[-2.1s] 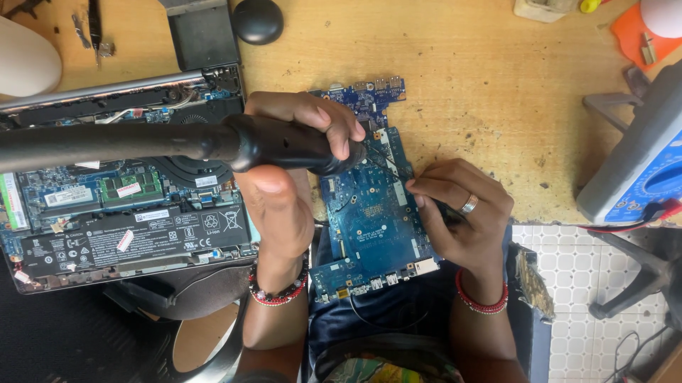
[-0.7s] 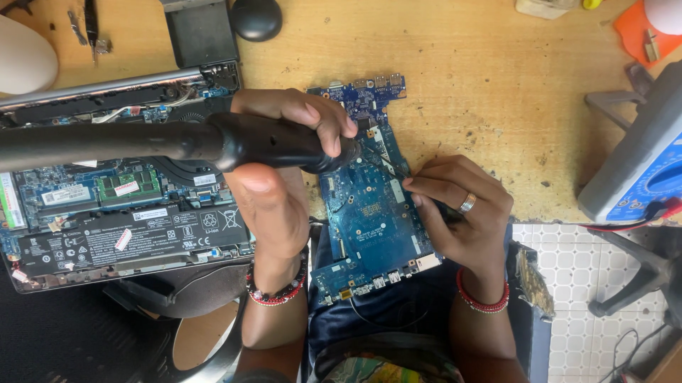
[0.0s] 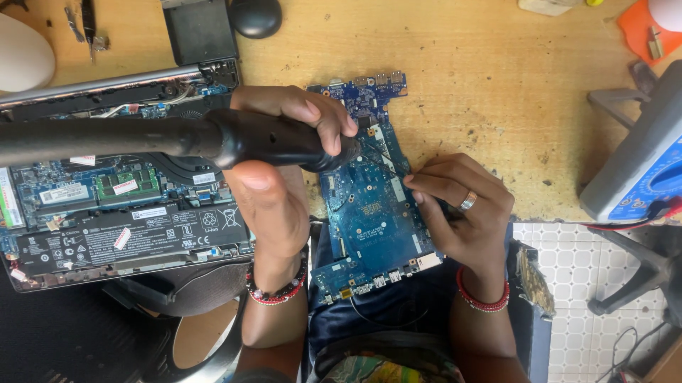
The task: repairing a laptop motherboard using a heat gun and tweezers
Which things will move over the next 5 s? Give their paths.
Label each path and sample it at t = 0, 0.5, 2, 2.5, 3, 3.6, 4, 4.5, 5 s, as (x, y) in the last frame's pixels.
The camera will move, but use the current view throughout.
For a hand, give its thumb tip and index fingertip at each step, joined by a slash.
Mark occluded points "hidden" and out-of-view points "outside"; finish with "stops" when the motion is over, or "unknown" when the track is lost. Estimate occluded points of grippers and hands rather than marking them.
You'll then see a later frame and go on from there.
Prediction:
black tweezers: (410, 180) (410, 180) (410, 181) (408, 180) (408, 176) (410, 171) (410, 171) (415, 169) (440, 174)
right hand: (409, 193)/(406, 184) (409, 192)/(406, 185) (409, 192)/(407, 187) (407, 194)/(403, 187) (409, 187)/(405, 178) (407, 181)/(409, 173) (409, 179)/(409, 173) (412, 178)/(415, 173) (422, 176)/(439, 177)

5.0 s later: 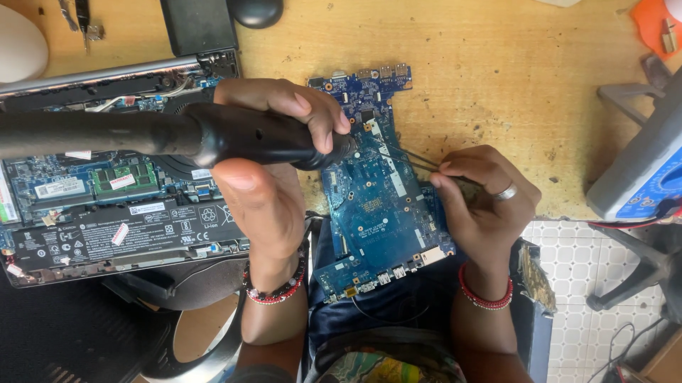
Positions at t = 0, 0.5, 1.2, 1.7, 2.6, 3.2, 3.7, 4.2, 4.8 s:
black heat gun: (266, 136) (268, 138) (265, 141) (268, 141) (268, 140) (266, 140) (248, 147) (240, 150) (259, 135)
black tweezers: (444, 170) (449, 171) (435, 160) (428, 162) (422, 158) (436, 156) (604, 251) hidden hidden
left hand: (233, 170)/(294, 107) (236, 173)/(298, 109) (234, 176)/(294, 115) (236, 176)/(299, 111) (236, 173)/(297, 110) (230, 170)/(293, 112) (210, 178)/(282, 109) (214, 188)/(285, 115) (226, 168)/(294, 103)
right hand: (426, 172)/(443, 173) (437, 175)/(453, 169) (437, 168)/(455, 159) (428, 171)/(446, 161) (427, 168)/(438, 160) (441, 163)/(456, 154) (585, 264)/(574, 256) (449, 262)/(481, 224) (447, 245)/(465, 228)

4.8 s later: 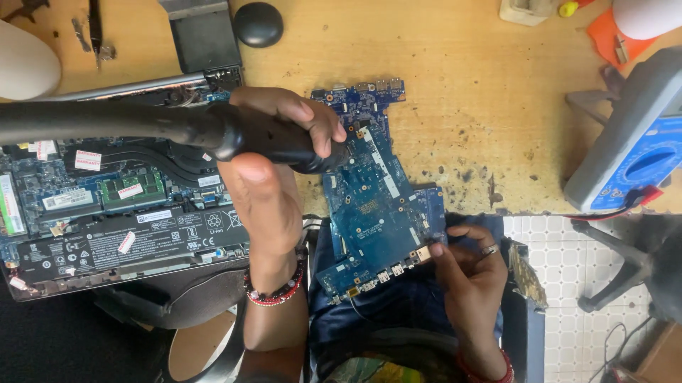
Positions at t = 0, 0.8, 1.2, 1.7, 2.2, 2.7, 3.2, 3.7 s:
black heat gun: (273, 138) (292, 137) (286, 141) (285, 143) (293, 141) stops
black tweezers: hidden hidden hidden hidden hidden hidden (451, 165) (425, 180)
dark blue laptop motherboard: (367, 105) (384, 111) stops
left hand: (251, 160)/(299, 114) (269, 163)/(311, 113) (261, 166)/(306, 115) (258, 176)/(307, 119) (277, 169)/(314, 118) (273, 170)/(312, 119) (279, 169)/(319, 121) (269, 169)/(313, 122)
right hand: (438, 250)/(453, 234) (416, 278)/(406, 274) (381, 293)/(376, 288) (377, 292)/(372, 298) (375, 324)/(367, 316) (558, 297)/(487, 312) (466, 171)/(457, 164) (409, 185)/(419, 177)

